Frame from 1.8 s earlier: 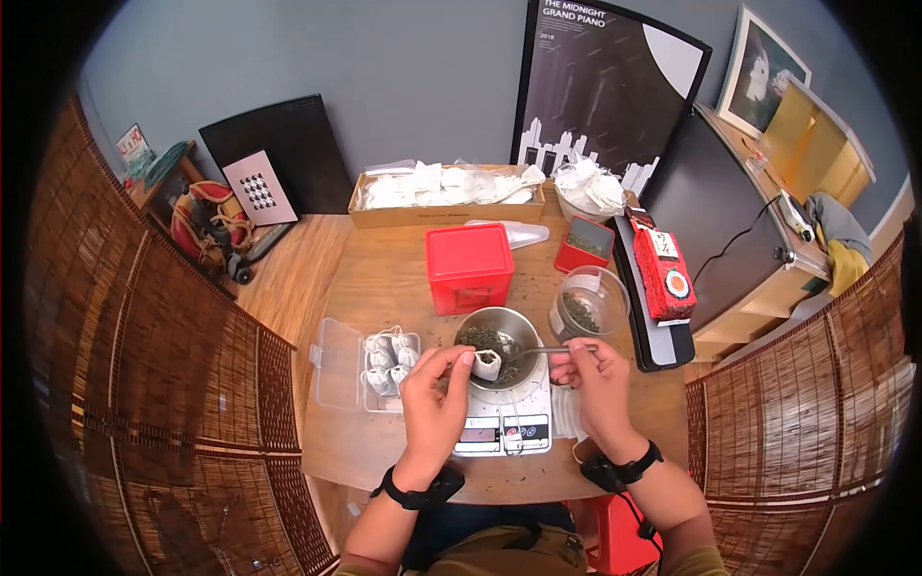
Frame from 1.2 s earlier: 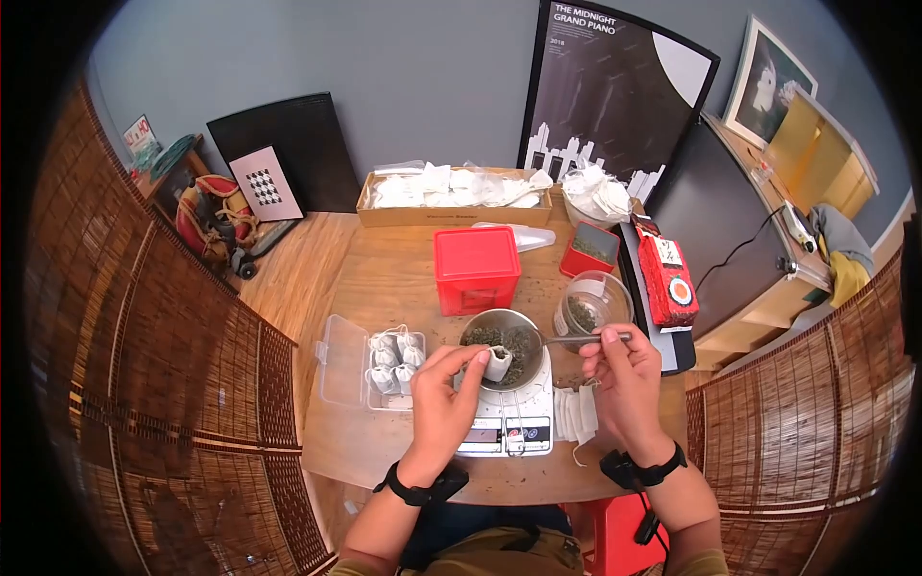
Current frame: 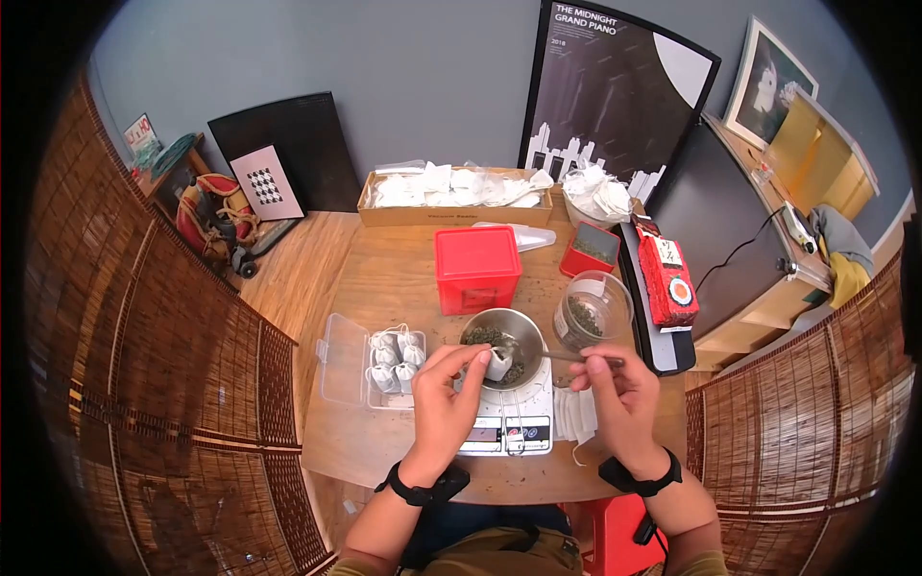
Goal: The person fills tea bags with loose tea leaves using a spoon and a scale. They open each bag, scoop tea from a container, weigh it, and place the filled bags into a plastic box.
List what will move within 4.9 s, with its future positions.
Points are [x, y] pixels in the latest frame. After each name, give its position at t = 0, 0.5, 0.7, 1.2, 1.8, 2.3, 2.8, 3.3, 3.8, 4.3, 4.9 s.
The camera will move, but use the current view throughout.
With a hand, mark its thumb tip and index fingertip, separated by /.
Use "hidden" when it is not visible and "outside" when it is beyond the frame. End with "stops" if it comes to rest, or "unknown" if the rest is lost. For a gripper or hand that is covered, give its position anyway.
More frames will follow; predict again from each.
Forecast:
metal spoon: [556, 354] [547, 356] [538, 373] [532, 377] stops
white drawstring tea bag: [498, 364] [498, 363] [497, 362] [497, 364] [385, 391] [377, 371] [377, 373] [377, 389] stops
white drawstring tea bag: hidden hidden hidden hidden hidden [586, 413] [590, 410] [592, 439] [524, 464] [528, 450] [518, 426]
left hand: [485, 356]/[486, 348] [484, 354]/[490, 346] [480, 353]/[490, 350] [458, 357]/[469, 356] [366, 381]/[371, 386] [388, 394]/[386, 385] [391, 393]/[386, 376] [521, 469]/[526, 455] [504, 461]/[509, 457] [507, 465]/[515, 442] [499, 461]/[502, 448]
right hand: [593, 362]/[584, 351] [568, 379]/[567, 367] [550, 392]/[546, 378] [545, 396]/[541, 380] [549, 409]/[567, 374] [617, 411]/[626, 397] [592, 427]/[599, 422] [584, 470]/[594, 469] [539, 484]/[545, 483] [540, 478]/[555, 464] [513, 467]/[521, 453]

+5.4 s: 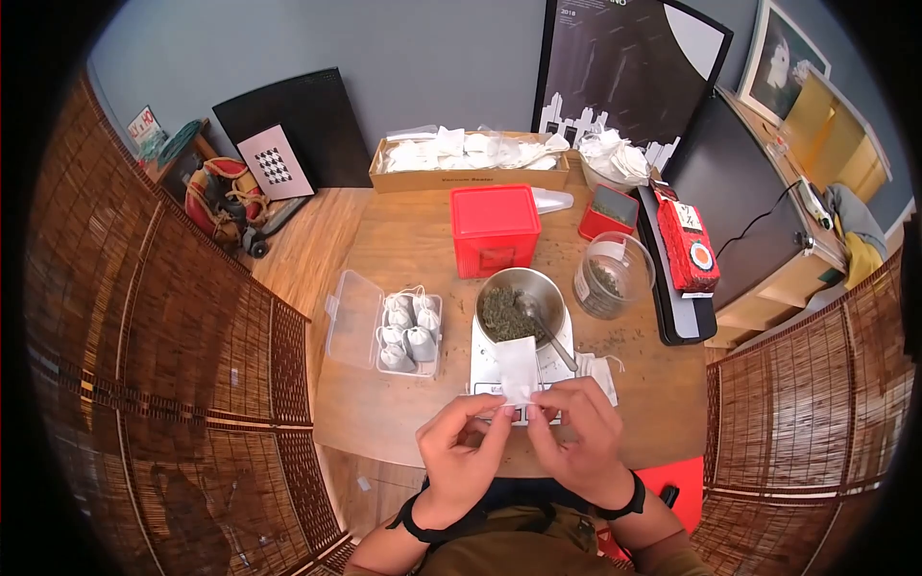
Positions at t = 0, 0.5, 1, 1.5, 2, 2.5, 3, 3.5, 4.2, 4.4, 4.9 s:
metal spoon: [549, 336] [549, 331] [546, 321] [562, 309] [560, 332] [574, 314] [567, 318] [582, 307] [589, 297] [587, 295] [576, 287]
white drawstring tea bag: [517, 370] [455, 329] [462, 317] [480, 299] [493, 285] [501, 292] [501, 311] [527, 322] stops
left hand: [504, 410]/[499, 397] [432, 357]/[426, 342] [440, 345]/[437, 335] [457, 326]/[457, 316] [475, 307]/[474, 299] [482, 308]/[480, 297] [486, 310]/[480, 296] [514, 313]/[512, 305] [522, 306]/[524, 300] stops
right hand: [528, 419]/[541, 398] [559, 370]/[562, 342] [566, 339]/[563, 325] [586, 327]/[581, 313] [577, 352]/[574, 334] [599, 328]/[597, 315] [602, 309]/[588, 311] [631, 300]/[615, 300] [645, 276]/[628, 280] [635, 273]/[622, 277] [615, 280]/[610, 277]

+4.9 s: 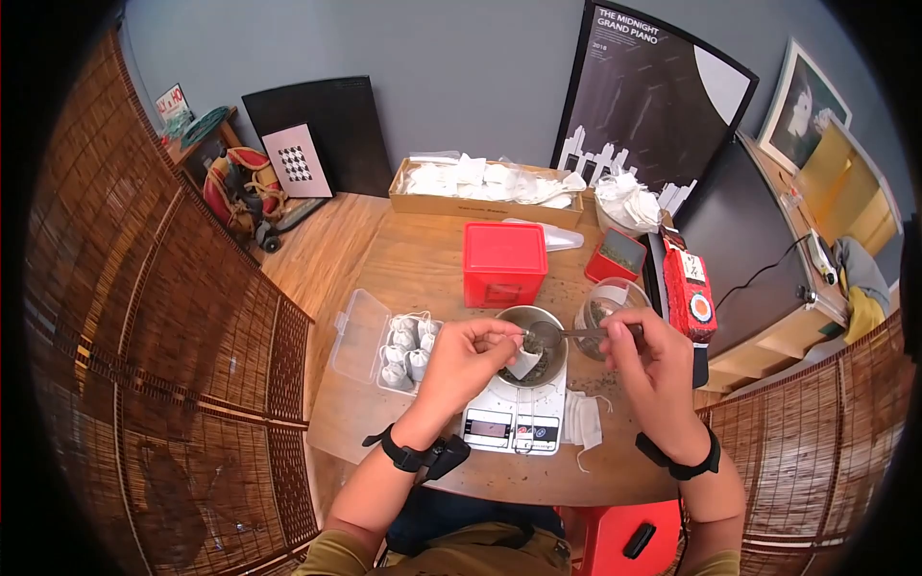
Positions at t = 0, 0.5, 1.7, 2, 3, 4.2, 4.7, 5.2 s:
metal spoon: [573, 334] [568, 338] [585, 331] [577, 330] [564, 357] [580, 331] [570, 337] [569, 342]
white drawstring tea bag: [524, 359] [506, 346] [524, 353] [519, 357] [516, 346] [522, 360] [514, 341] [508, 339]
left hand: [516, 343]/[521, 333] [495, 332]/[505, 319] [515, 335]/[515, 330] [513, 335]/[514, 330] [504, 334]/[505, 327] [512, 338]/[514, 331] [503, 335]/[504, 323] [494, 329]/[493, 316]
right hand: [610, 332]/[606, 328] [592, 350]/[586, 341] [640, 318]/[624, 321] [621, 322]/[609, 322] [592, 342]/[584, 348] [633, 320]/[615, 323] [605, 346]/[595, 337] [597, 344]/[586, 339]

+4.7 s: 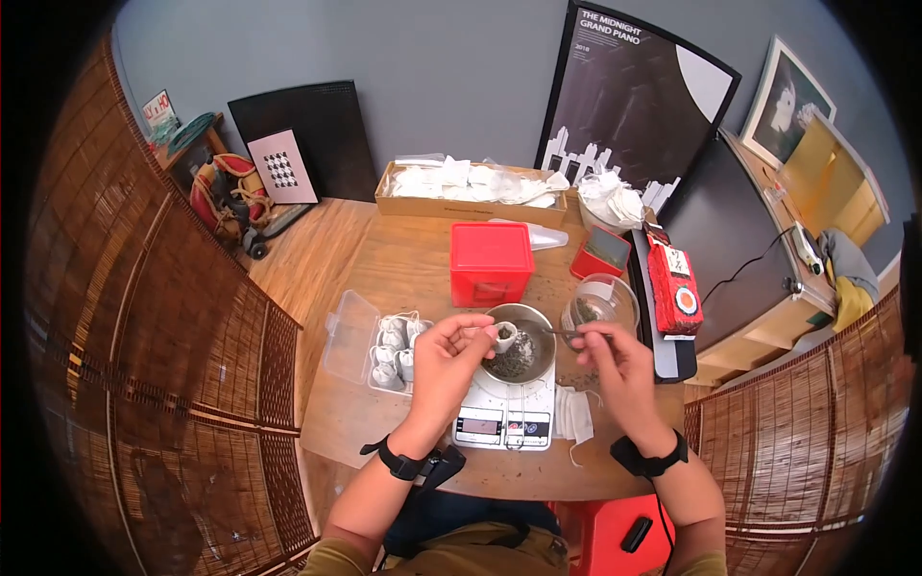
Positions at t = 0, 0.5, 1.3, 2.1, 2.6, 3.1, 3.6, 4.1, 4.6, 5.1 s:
metal spoon: [558, 331] [557, 337] [568, 332] [549, 332] [546, 345] [556, 333] [549, 353] [571, 331] [562, 328] [559, 341]
right hand: [592, 339]/[582, 330] [585, 338]/[574, 334] [620, 322]/[606, 325] [602, 332]/[588, 325] [588, 351]/[575, 341] [579, 343]/[572, 336] [585, 344]/[570, 346] [627, 325]/[610, 327] [610, 325]/[594, 322] [598, 350]/[586, 341]

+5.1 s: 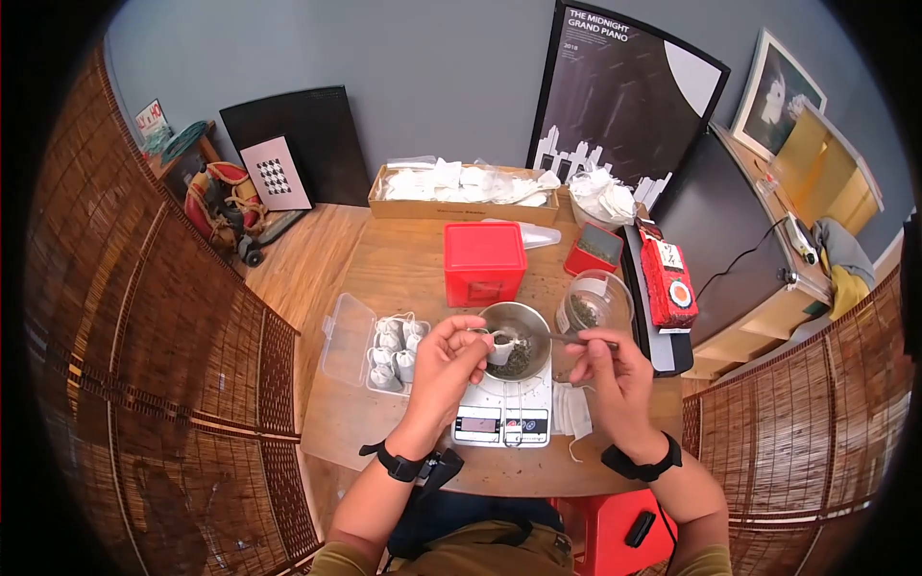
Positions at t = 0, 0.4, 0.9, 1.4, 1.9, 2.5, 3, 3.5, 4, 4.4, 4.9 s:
metal spoon: [553, 337] [560, 330] [544, 350] [556, 352] [552, 350] [556, 335] [550, 349] [541, 369] [540, 372] stops
white drawstring tea bag: [500, 348] [497, 347] [492, 349] [490, 350] [496, 352] [501, 350] [499, 351] [503, 355] [509, 356] [513, 361] [513, 364]
left hand: [488, 339]/[482, 322] [484, 340]/[478, 321] [478, 348]/[487, 328] [476, 344]/[482, 327] [479, 342]/[483, 323] [487, 342]/[486, 324] [483, 343]/[482, 320] [487, 352]/[494, 337] [493, 360]/[496, 343] [498, 360]/[498, 352] [488, 356]/[491, 354]
right hand: [593, 345]/[580, 335] [593, 341]/[583, 333] [566, 365]/[561, 356] [580, 359]/[579, 354] [590, 344]/[580, 345] [597, 335]/[587, 331] [584, 365]/[579, 355] [547, 385]/[547, 365] [525, 370]/[527, 362] [530, 369]/[531, 360] [522, 385]/[527, 353]

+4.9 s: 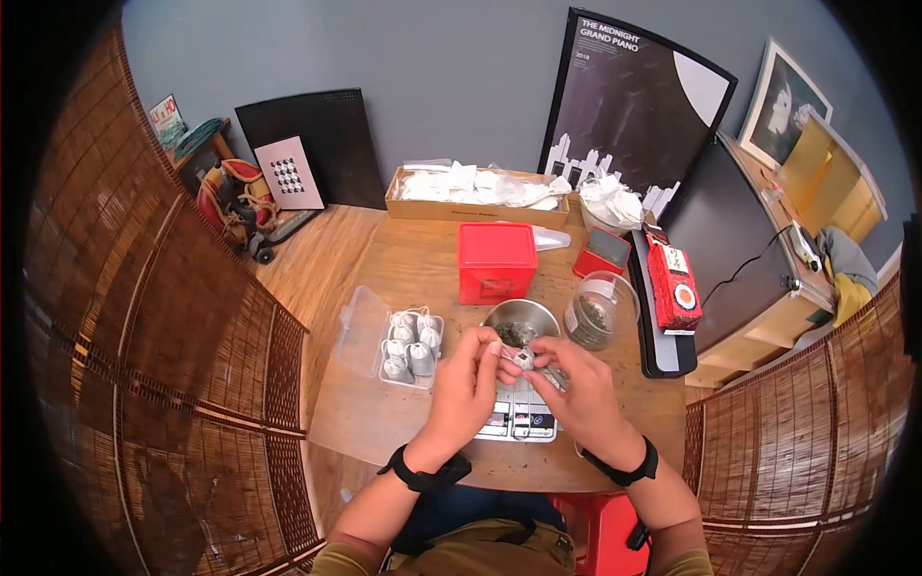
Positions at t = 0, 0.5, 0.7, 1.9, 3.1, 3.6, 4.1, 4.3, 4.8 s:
metal spoon: [553, 377] [553, 377] [553, 377] [553, 377] [553, 377] [553, 377] [551, 356] [506, 399] [424, 408]
white drawstring tea bag: [523, 359] [467, 356] [440, 360] [418, 371] [406, 364] stops
left hand: [499, 347]/[503, 346] [466, 394]/[472, 371] [413, 380]/[415, 370] [424, 404]/[409, 383] [418, 422]/[391, 394] [450, 425]/[423, 400] [500, 440]/[486, 408] [506, 451]/[506, 430] [435, 413]/[450, 441]
right hand: [531, 376]/[537, 345] [487, 379]/[480, 363] [445, 373]/[442, 361] [428, 398]/[426, 387] [554, 530]/[558, 525] [580, 460]/[586, 450] [568, 390]/[568, 370] [551, 430]/[548, 414] [536, 424]/[545, 405]

